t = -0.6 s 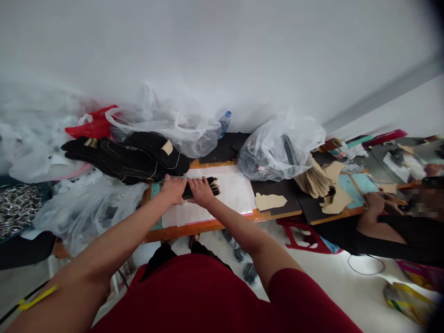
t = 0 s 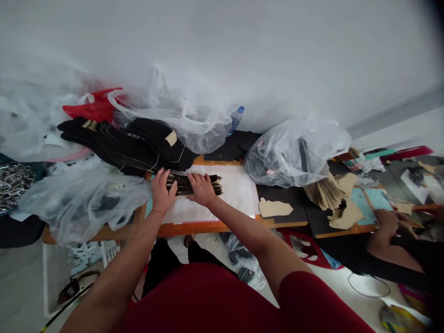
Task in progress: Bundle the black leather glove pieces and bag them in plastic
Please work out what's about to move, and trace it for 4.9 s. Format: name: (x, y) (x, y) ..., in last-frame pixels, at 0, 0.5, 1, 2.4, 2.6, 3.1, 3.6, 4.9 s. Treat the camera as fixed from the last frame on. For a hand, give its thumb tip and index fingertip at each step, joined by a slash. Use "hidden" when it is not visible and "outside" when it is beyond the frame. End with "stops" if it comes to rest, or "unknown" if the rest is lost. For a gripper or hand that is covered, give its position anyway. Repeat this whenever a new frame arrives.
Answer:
stack of black and tan leather pieces: (193, 184) (193, 184) (194, 184) (195, 184) (196, 184) (196, 182) (195, 181) (199, 192)
left hand: (175, 183)/(170, 171) (172, 181)/(169, 171) (174, 174)/(171, 168) (176, 175)/(171, 169) (176, 180)/(172, 174) (177, 178)/(173, 175) (177, 175)/(173, 175) (126, 204)/(134, 198)
right hand: (187, 197)/(187, 173) (186, 197)/(185, 174) (181, 196)/(182, 172) (183, 197)/(182, 171) (181, 199)/(183, 173) (178, 198)/(182, 173) (186, 199)/(181, 173) (187, 199)/(184, 182)

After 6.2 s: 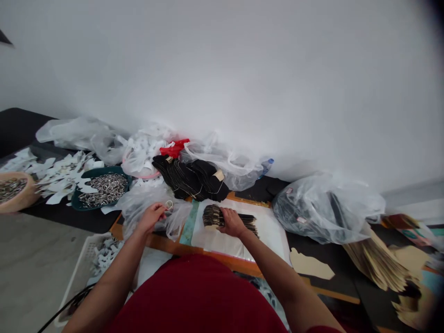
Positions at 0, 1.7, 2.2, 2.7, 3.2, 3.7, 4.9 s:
stack of black and tan leather pieces: (230, 221) (263, 236) (245, 231) (223, 221) (226, 237) (227, 239) (215, 232)
thin rubber band: (169, 204) (235, 206) (219, 211) (206, 215) (212, 216) (220, 216) hidden
left hand: (168, 204)/(167, 209) (240, 211)/(230, 213) unknown
right hand: (219, 228)/(218, 208) (263, 227)/(257, 229) (244, 242)/(244, 214) (216, 224)/(230, 212) (208, 236)/(216, 219) (205, 237)/(209, 222) unknown

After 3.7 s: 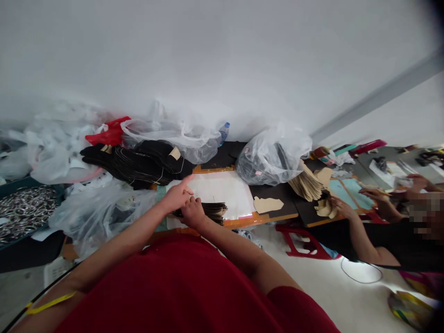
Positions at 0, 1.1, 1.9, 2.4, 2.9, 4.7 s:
stack of black and tan leather pieces: (199, 213) (186, 210) (184, 208) (186, 211) (199, 208) (340, 205)
clear plastic bag: (175, 132) (175, 132) (175, 132) (175, 132) (175, 132) (225, 191)
thin rubber band: (186, 195) hidden (172, 188) (187, 185) hidden (306, 196)
left hand: (186, 196)/(191, 176) (174, 195)/(177, 192) (165, 191)/(171, 187) unknown

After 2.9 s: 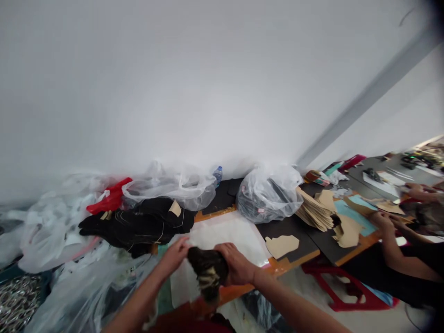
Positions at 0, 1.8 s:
stack of black and tan leather pieces: (208, 268) (355, 243)
clear plastic bag: (171, 185) (231, 242)
left hand: (192, 239)/(191, 235) (222, 228)/(213, 230)
right hand: (220, 284)/(211, 254) (340, 248)/(323, 235)

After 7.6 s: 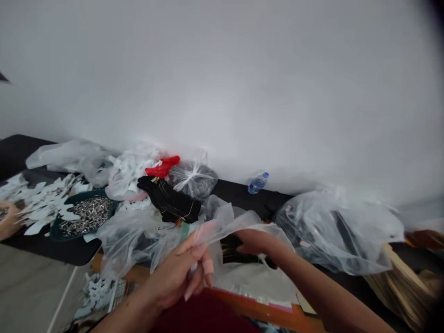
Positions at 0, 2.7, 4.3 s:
clear plastic bag: (232, 242) (251, 245) (208, 237)
bundle of black leather pieces: (178, 201) (244, 244) (211, 249)
left hand: (207, 241)/(213, 227) (229, 246)/(238, 227) (184, 240)/(186, 242)
right hand: (238, 251)/(229, 238) (256, 279)/(240, 254) unknown

